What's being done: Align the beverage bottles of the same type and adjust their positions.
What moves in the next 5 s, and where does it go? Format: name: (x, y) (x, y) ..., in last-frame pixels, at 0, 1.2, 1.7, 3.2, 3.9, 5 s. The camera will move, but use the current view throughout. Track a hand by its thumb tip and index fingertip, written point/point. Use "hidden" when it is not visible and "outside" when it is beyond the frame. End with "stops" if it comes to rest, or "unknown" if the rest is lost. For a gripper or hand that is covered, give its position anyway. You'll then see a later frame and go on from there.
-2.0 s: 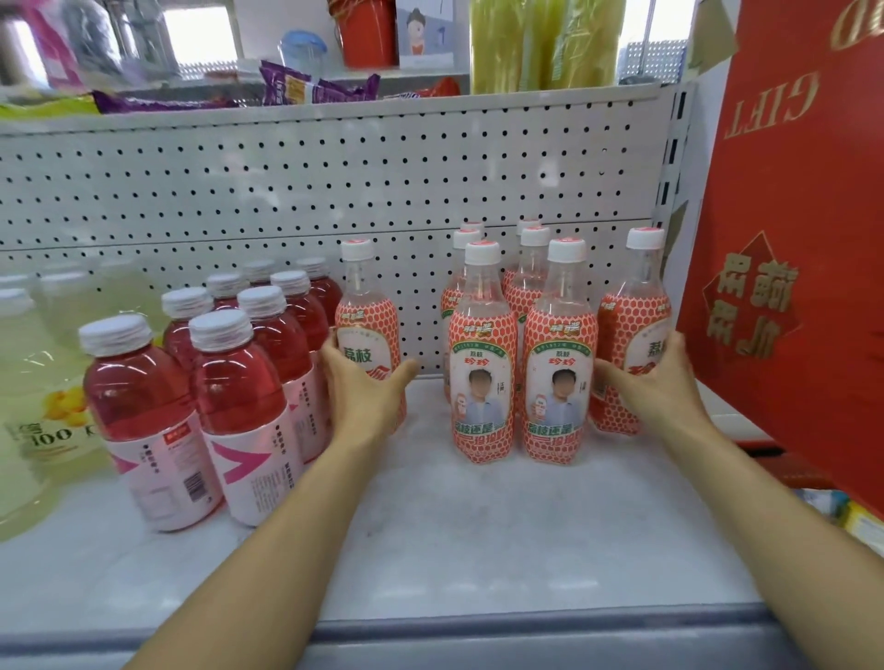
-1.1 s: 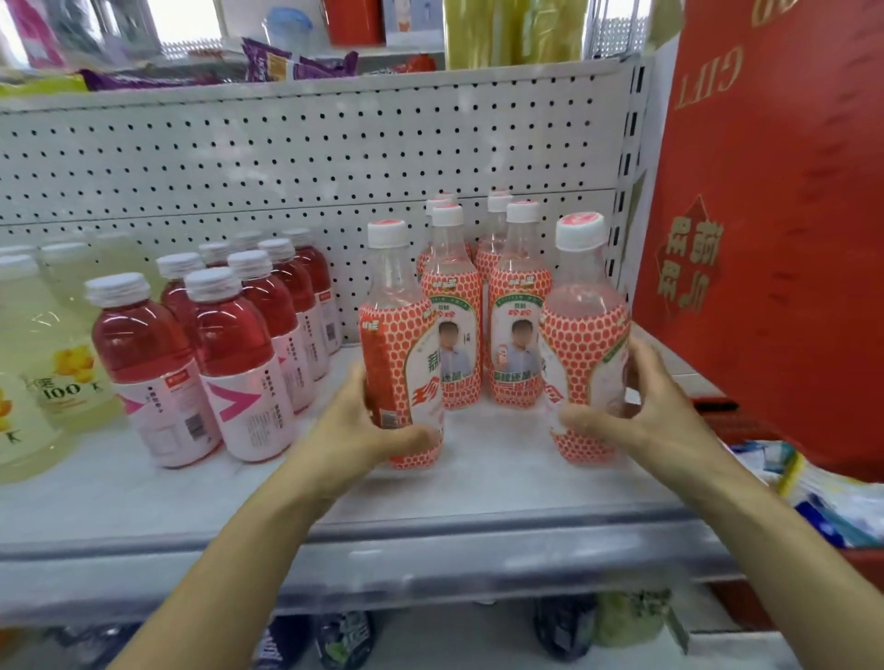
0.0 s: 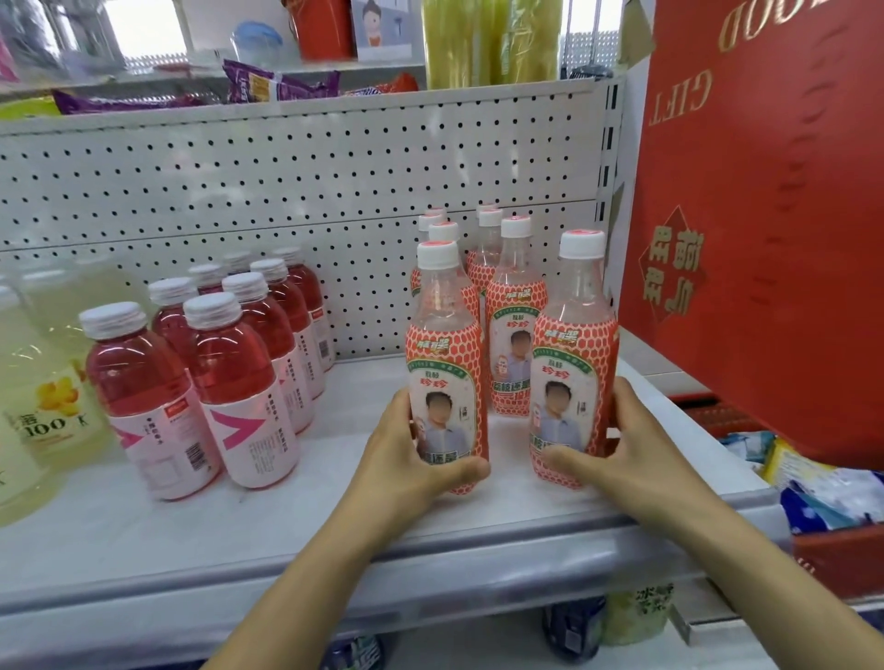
lychee soda bottle with red dotted label: (446, 376) (444, 349) (445, 360) (465, 343) (479, 352) (479, 352)
lychee soda bottle with red dotted label: (573, 366) (515, 340) (517, 342) (537, 334) (513, 339) (513, 339)
pink vitamin water bottle: (149, 403) (149, 403) (149, 403) (149, 403) (149, 403) (188, 390)
pink vitamin water bottle: (239, 392) (239, 392) (239, 392) (239, 392) (239, 392) (260, 382)
left hand: (490, 468)/(447, 398) (485, 414)/(445, 338) (393, 280)/(447, 305) (504, 401)/(451, 358) (204, 444)/(95, 337) (207, 454)/(188, 369)
right hand: (537, 448)/(569, 381) (497, 414)/(501, 336) (553, 269)/(491, 300) (506, 398)/(528, 328) (185, 445)/(279, 314) (225, 448)/(273, 364)

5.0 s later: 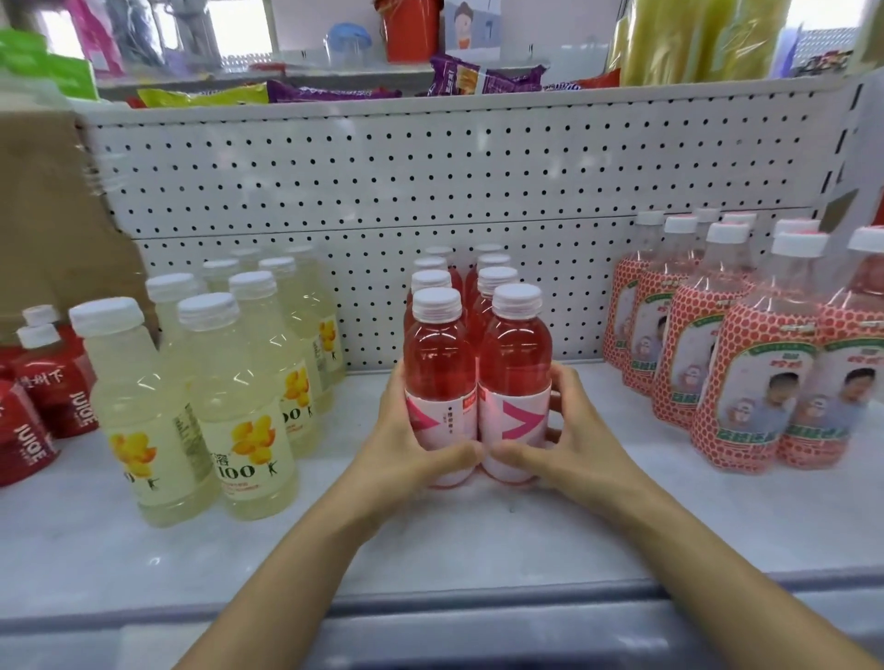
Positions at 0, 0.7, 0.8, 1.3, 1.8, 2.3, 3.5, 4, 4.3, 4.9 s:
yellow C100 lemon drink bottle: (141, 414) (141, 414) (141, 414) (163, 413) (218, 393) (214, 394) (174, 395) stops
yellow C100 lemon drink bottle: (238, 409) (238, 409) (238, 409) (254, 407) (289, 391) (294, 390) (248, 392) (234, 410) stops
small red hawthorn juice bottle: (17, 421) (17, 421) (17, 421) (17, 421) (17, 421) (17, 421) (17, 421) (17, 421) outside outside
left hand: (484, 457)/(440, 366) (468, 454)/(413, 389) (426, 471)/(356, 396) (183, 480)/(175, 372) (220, 448)/(239, 365) (139, 331)/(233, 339) (144, 370)/(154, 332) outside outside outside
right hand: (492, 452)/(523, 365) (495, 415)/(542, 341) (538, 380)/(582, 319) (152, 486)/(278, 341) (216, 444)/(272, 349) (308, 317)/(262, 337) (195, 369)/(258, 332) outside outside outside/(47, 335)

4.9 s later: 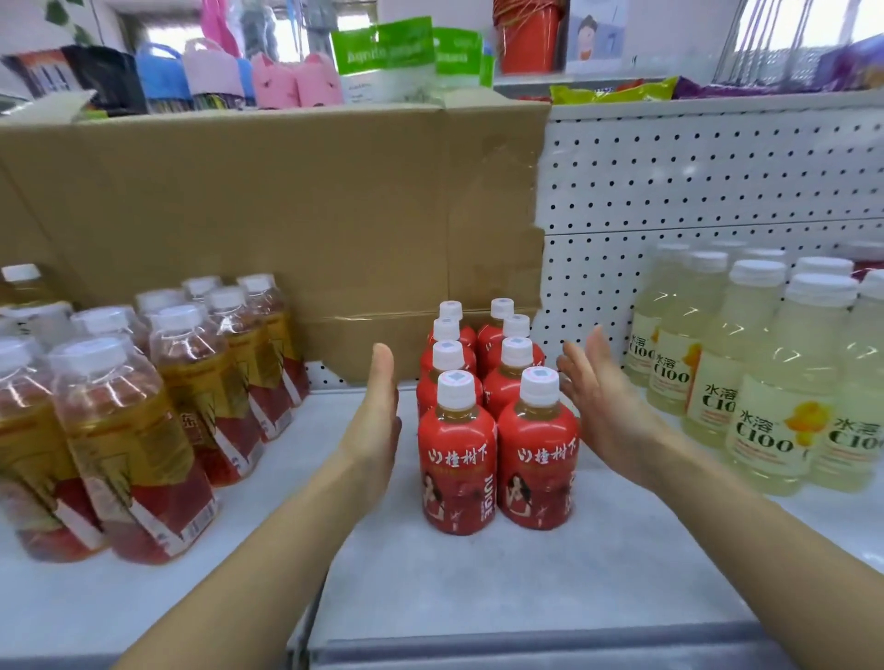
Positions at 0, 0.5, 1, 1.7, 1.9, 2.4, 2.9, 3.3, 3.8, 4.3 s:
gold energy drink bottle: (35, 453) (35, 453) (35, 453) (35, 453) (35, 453) (102, 431) (104, 435) (123, 437) (100, 434) (82, 437)
gold energy drink bottle: (133, 450) (133, 450) (133, 450) (133, 450) (133, 450) (173, 430) (177, 431) (197, 431) (174, 429) (183, 421)
left hand: (385, 339)/(406, 350) (409, 355)/(476, 382) (488, 514)/(441, 391) (182, 529)/(120, 439) (35, 513)/outside (127, 490)/(102, 379) (47, 362)/(142, 382) (70, 365)/(162, 389) (111, 471)/(123, 398) outside
right hand: (586, 326)/(549, 329) (565, 331)/(504, 345) (541, 503)/(538, 397) (355, 481)/(379, 382) (136, 534)/(224, 389) (139, 482)/(172, 396) (203, 339)/(166, 351) (237, 345)/(167, 366) (151, 402)/(182, 370) outside

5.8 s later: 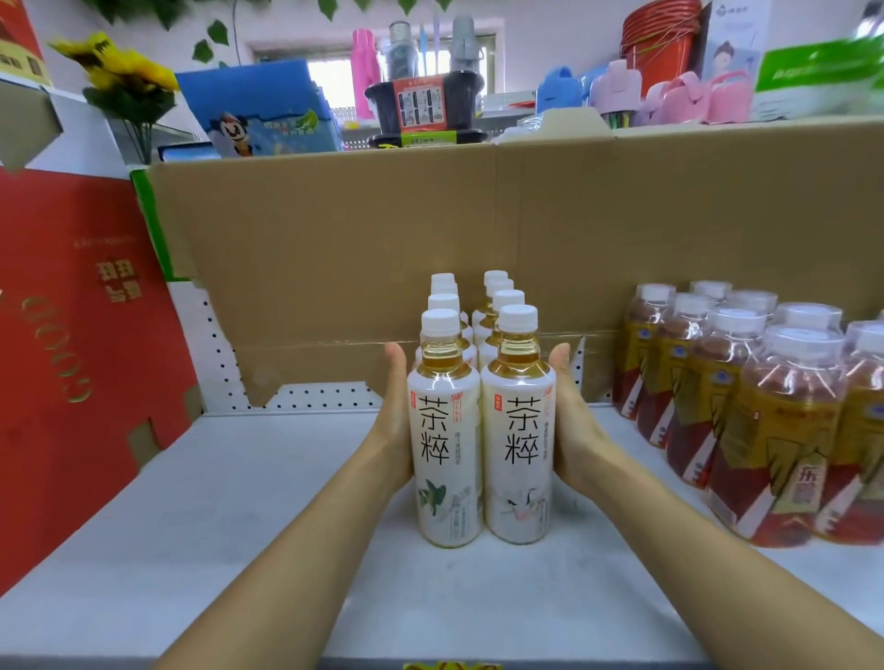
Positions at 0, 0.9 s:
left hand: (395, 339)/(469, 351) (491, 468)/(464, 413)
right hand: (553, 343)/(485, 357) (494, 486)/(519, 405)

